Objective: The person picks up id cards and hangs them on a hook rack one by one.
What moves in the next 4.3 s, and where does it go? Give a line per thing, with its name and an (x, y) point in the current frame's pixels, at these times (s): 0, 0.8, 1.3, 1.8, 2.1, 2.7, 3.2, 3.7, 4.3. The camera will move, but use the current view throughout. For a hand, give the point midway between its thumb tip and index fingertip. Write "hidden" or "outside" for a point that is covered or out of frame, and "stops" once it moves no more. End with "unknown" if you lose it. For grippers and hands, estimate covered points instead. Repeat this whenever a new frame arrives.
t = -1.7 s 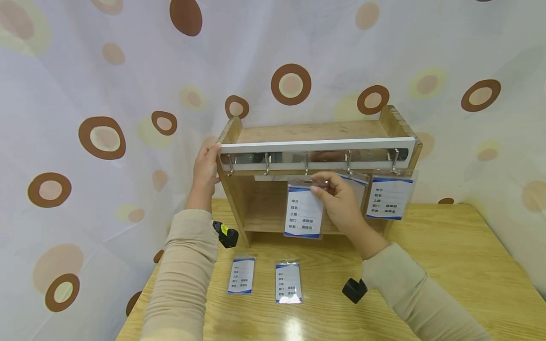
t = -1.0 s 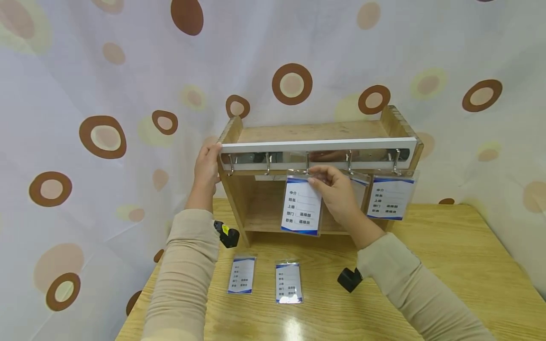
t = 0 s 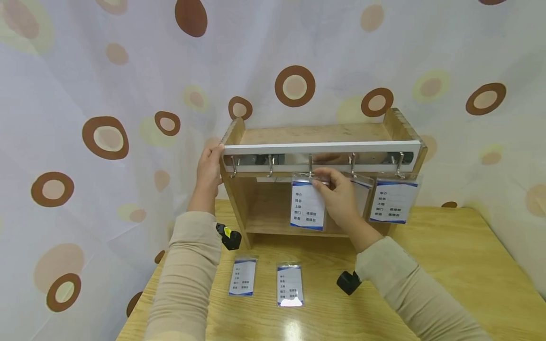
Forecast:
right hand: (318, 177) (325, 178) (334, 188) (333, 211) (326, 226) (311, 245) (306, 255) (303, 260) (299, 262)

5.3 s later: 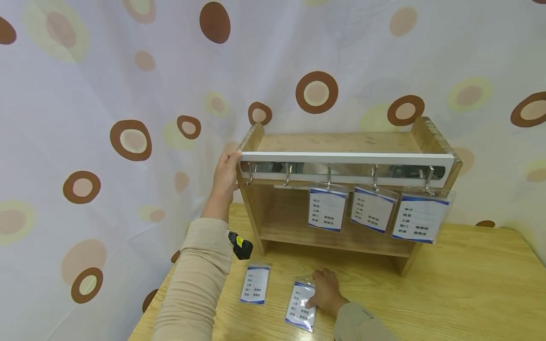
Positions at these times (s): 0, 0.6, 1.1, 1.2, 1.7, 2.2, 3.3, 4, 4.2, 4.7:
blue and white ID card: (302, 304) (306, 300) (305, 295) (306, 294) (305, 284) (300, 270) (292, 235) (284, 217) stops
right hand: (314, 288) (320, 279) (318, 269) (318, 268) (316, 259) (311, 245) (305, 211) (296, 191) (296, 188) (294, 185)

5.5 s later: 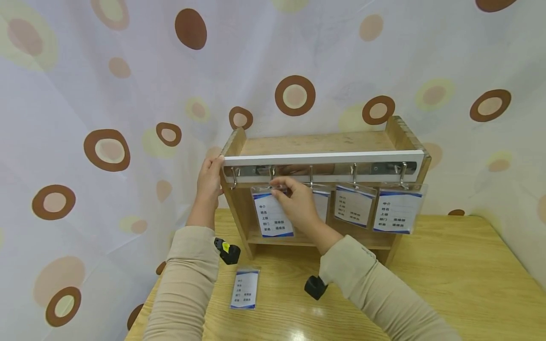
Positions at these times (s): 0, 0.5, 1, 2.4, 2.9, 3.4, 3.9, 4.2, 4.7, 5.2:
left hand: (231, 159) (231, 160) (231, 160) (231, 159) (231, 198) (241, 239) (245, 264) (244, 272) (249, 277) (252, 282)
right hand: (278, 187) (278, 187) (280, 189) (288, 233) (307, 223) (343, 203) (395, 174) (409, 164) (409, 159) (408, 159)

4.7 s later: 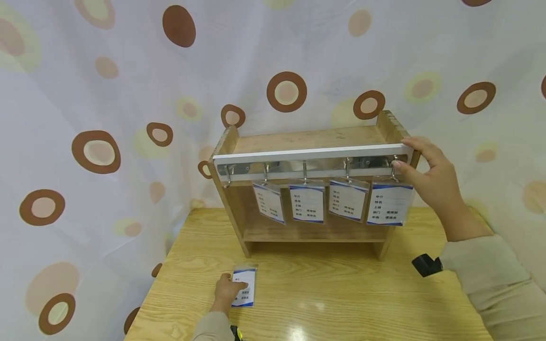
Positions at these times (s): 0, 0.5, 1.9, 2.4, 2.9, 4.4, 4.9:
blue and white ID card: (243, 287) (245, 286) (245, 293) (248, 286) (250, 271) (234, 219) (233, 214)
left hand: (246, 275) (249, 280) (243, 273) (244, 263) (244, 247) (228, 198) (228, 191)

